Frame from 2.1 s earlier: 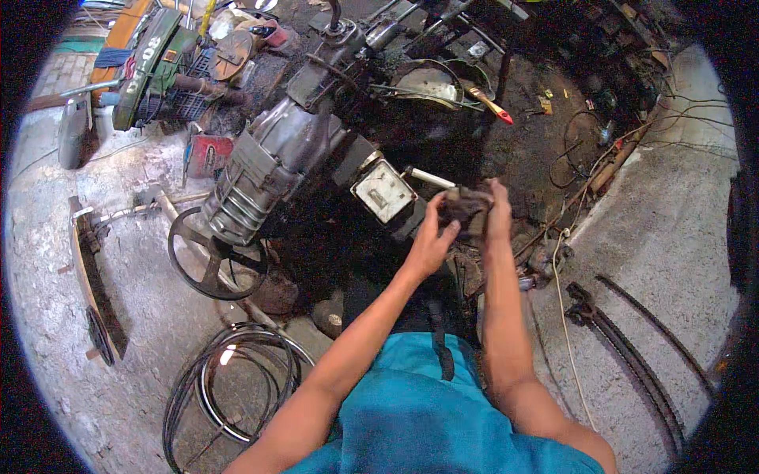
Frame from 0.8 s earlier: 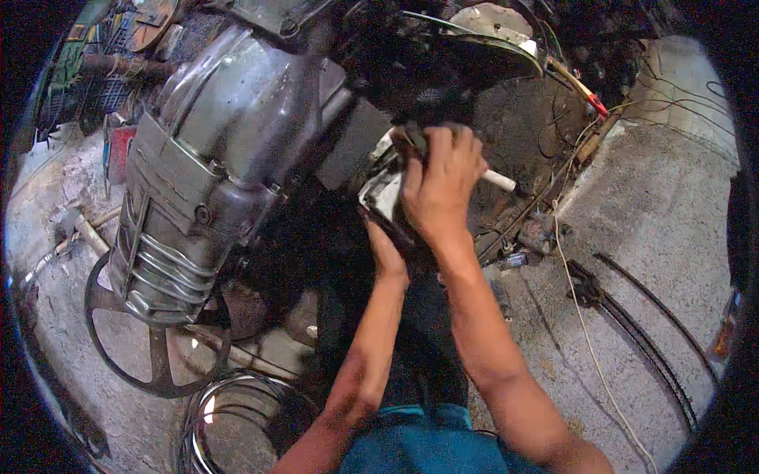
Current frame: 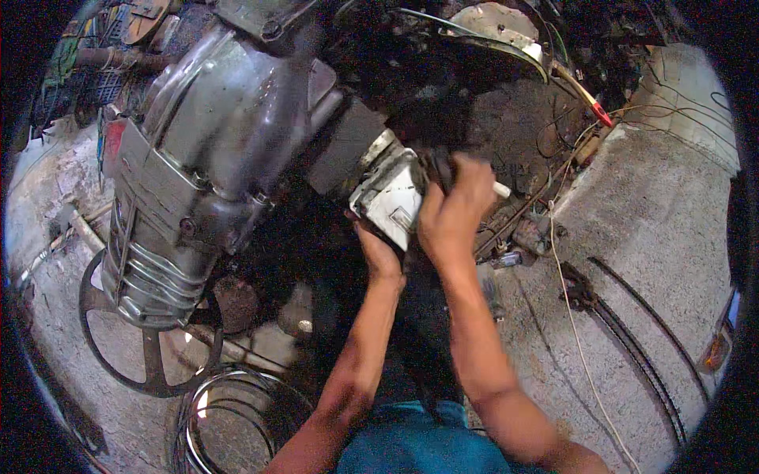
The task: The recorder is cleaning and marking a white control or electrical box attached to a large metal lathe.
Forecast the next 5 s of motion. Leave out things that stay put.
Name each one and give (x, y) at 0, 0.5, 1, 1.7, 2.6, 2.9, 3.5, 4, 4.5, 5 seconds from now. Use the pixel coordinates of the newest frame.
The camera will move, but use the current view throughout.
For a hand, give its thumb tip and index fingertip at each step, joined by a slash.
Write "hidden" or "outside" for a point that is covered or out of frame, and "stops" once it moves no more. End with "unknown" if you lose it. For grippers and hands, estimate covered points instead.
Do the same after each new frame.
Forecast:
dirty brown rag: (439, 169) (450, 208) (375, 163) (360, 195) (401, 198) (414, 224) (365, 215) (414, 255) (443, 183) (439, 194)
left hand: (354, 205)/(374, 183) (350, 208)/(373, 185) (342, 211)/(378, 182) (346, 210)/(379, 183) (347, 209)/(371, 184) (340, 209)/(371, 181) (334, 213)/(361, 185) (324, 211)/(338, 185) (325, 201)/(345, 177) (334, 202)/(353, 172)
right hand: (426, 179)/(445, 151) (439, 208)/(461, 182) (386, 203)/(388, 169) (388, 209)/(379, 179) (392, 221)/(387, 193) (418, 234)/(415, 210) (377, 221)/(369, 192) (417, 247)/(436, 234) (440, 201)/(457, 195) (438, 200)/(444, 181)

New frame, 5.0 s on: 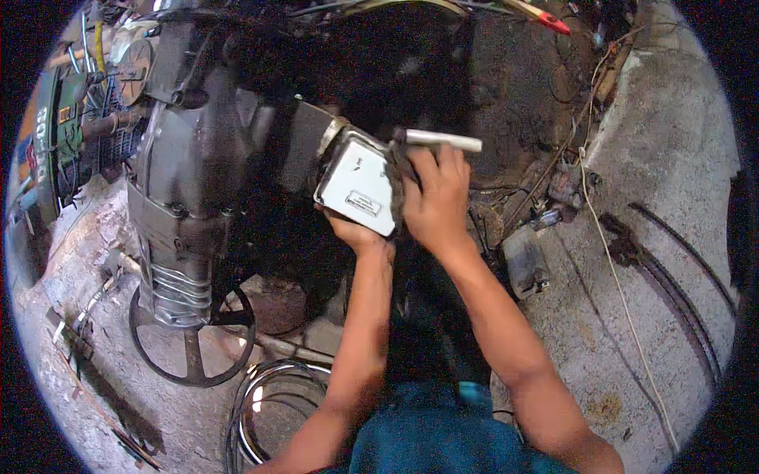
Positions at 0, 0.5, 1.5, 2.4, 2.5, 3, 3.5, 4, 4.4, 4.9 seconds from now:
dirty brown rag: (400, 166) (389, 193) (373, 209) (390, 219) (347, 233) (345, 256) (371, 243) (313, 222) (314, 225) hidden
paintbrush with red-tipped handle: (531, 12) (531, 12) (531, 12) (531, 12) (531, 12) (487, 0) (465, 181) (429, 170) (428, 177) (383, 143)
left hand: (319, 195)/(335, 163) (336, 196)/(352, 162) (332, 205)/(340, 176) (394, 252)/(368, 213) (352, 245)/(338, 215) (327, 251)/(315, 241) (345, 193)/(320, 212) (336, 198)/(322, 227) (323, 210)/(325, 210) (333, 204)/(330, 201)
right hand: (402, 172)/(400, 151) (394, 205)/(373, 188) (382, 221)/(360, 202) (420, 226)/(416, 197) (398, 222)/(389, 191) (503, 12)/(508, 3) (494, 207)/(481, 170) (477, 191)/(435, 153) (481, 196)/(433, 164) (459, 172)/(402, 140)

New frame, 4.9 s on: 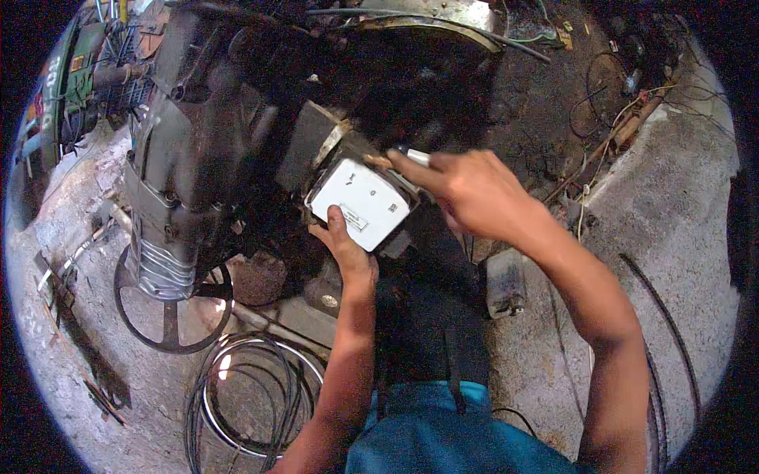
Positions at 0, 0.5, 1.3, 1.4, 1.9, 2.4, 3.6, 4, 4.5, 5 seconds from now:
paintbrush with red-tipped handle: (382, 162) (387, 164) (427, 209) (417, 191) (407, 189) (420, 234) (416, 202) (388, 265) (414, 225) (384, 253)
left hand: (324, 208)/(322, 200) (332, 205)/(316, 224) (326, 203)/(310, 223) (326, 202)/(310, 222) (325, 199)/(314, 206) (321, 196)/(316, 192) (320, 193)/(342, 165) (320, 196)/(340, 170) (324, 191)/(344, 167) (326, 198)/(348, 165)
right hand: (450, 205)/(401, 164) (441, 189)/(400, 155) (464, 234)/(434, 197) (462, 229)/(430, 197) (442, 220)/(420, 189) (435, 267)/(434, 231) (415, 252)/(419, 215) (398, 286)/(402, 256) (406, 264)/(413, 237) (392, 275)/(401, 248)

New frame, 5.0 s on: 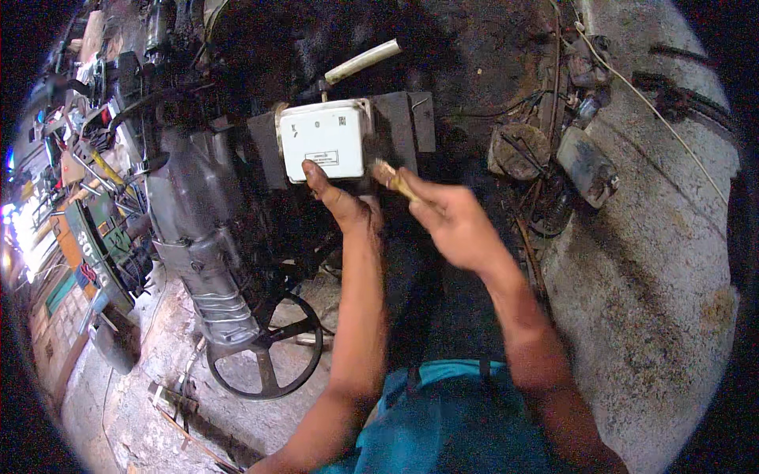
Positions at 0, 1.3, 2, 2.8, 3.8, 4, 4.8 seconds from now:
dirty brown rag: hidden (286, 190) (286, 67) (287, 63) (280, 71) (280, 68) (273, 66)
paintbrush with red-tipped handle: (393, 179) (383, 196) (389, 121) (378, 87) (362, 164) (382, 134) (329, 178)
left hand: (301, 165)/(321, 136) (299, 195)/(288, 192) (298, 79)/(264, 62) (297, 72)/(263, 61) (294, 78)/(259, 64) (293, 77)/(257, 63) (286, 74)/(253, 66)
right hand: (411, 192)/(402, 161) (403, 222)/(399, 192) (407, 146)/(401, 117) (411, 116)/(392, 96) (377, 190)/(382, 158) (379, 177)/(387, 146) (346, 201)/(352, 169)

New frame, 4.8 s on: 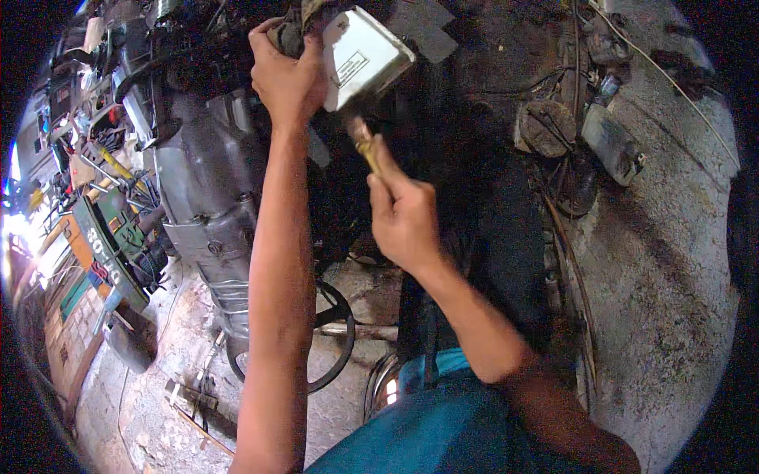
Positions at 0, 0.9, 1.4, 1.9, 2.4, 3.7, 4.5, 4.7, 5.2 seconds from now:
dirty brown rag: (296, 26) (294, 40) (293, 42) (311, 37) (317, 26) (462, 51) (426, 96) (443, 84) (470, 64)
paintbrush with red-tipped handle: (364, 142) (384, 129) (353, 142) (378, 134) (490, 92) (235, 71) (239, 130) (257, 119) (264, 63)
left hand: (312, 33)/(274, 27) (309, 32)/(277, 23) (310, 33)/(278, 23) (318, 31)/(284, 21) (324, 33)/(290, 21) (495, 70)/(480, 33) (458, 54)/(440, 31) (482, 47)/(462, 16) (502, 41)/(486, 16)
right hand: (384, 167)/(389, 133) (394, 162)/(394, 127) (369, 167)/(363, 134) (390, 169)/(388, 138) (497, 128)/(495, 104) (208, 73)/(204, 69) (227, 140)/(245, 143) (240, 129)/(246, 127) (232, 68)/(242, 72)

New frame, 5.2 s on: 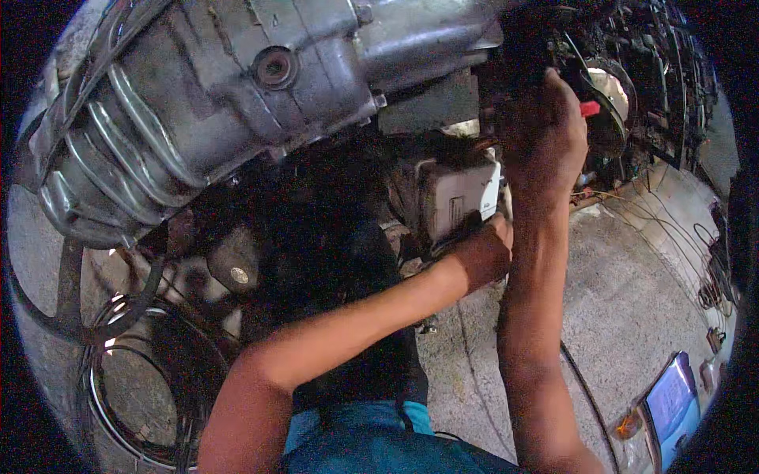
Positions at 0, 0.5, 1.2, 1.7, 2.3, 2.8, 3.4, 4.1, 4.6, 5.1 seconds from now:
dirty brown rag: (472, 226) (463, 225) (470, 227) (435, 219) (426, 218) (480, 228) (442, 225) (448, 244) (453, 235) (467, 149)
paintbrush with red-tipped handle: (540, 128) (539, 121) (568, 133) (516, 116) (525, 119) (468, 118) (545, 131) (546, 255) (413, 281) (481, 258)
white control box lid: (460, 198) (460, 198) (460, 198) (460, 198) (460, 198) (460, 198) (460, 198) (455, 233) (461, 236) (473, 233)
left hand: (504, 251)/(516, 235) (501, 251)/(513, 234) (495, 255)/(512, 235) (496, 252)/(511, 225) (477, 261)/(493, 244) (470, 254)/(489, 237) (441, 277)/(463, 260) (416, 253)/(441, 256) (425, 249)/(451, 242) (447, 185)/(449, 131)
right hand: (539, 79)/(527, 83) (536, 72)/(512, 76) (560, 72)/(543, 89) (539, 77)/(525, 100) (525, 76)/(508, 119) (458, 76)/(443, 117) (574, 98)/(559, 113) (568, 236)/(551, 254) (396, 271)/(398, 255) (461, 232)/(467, 217)

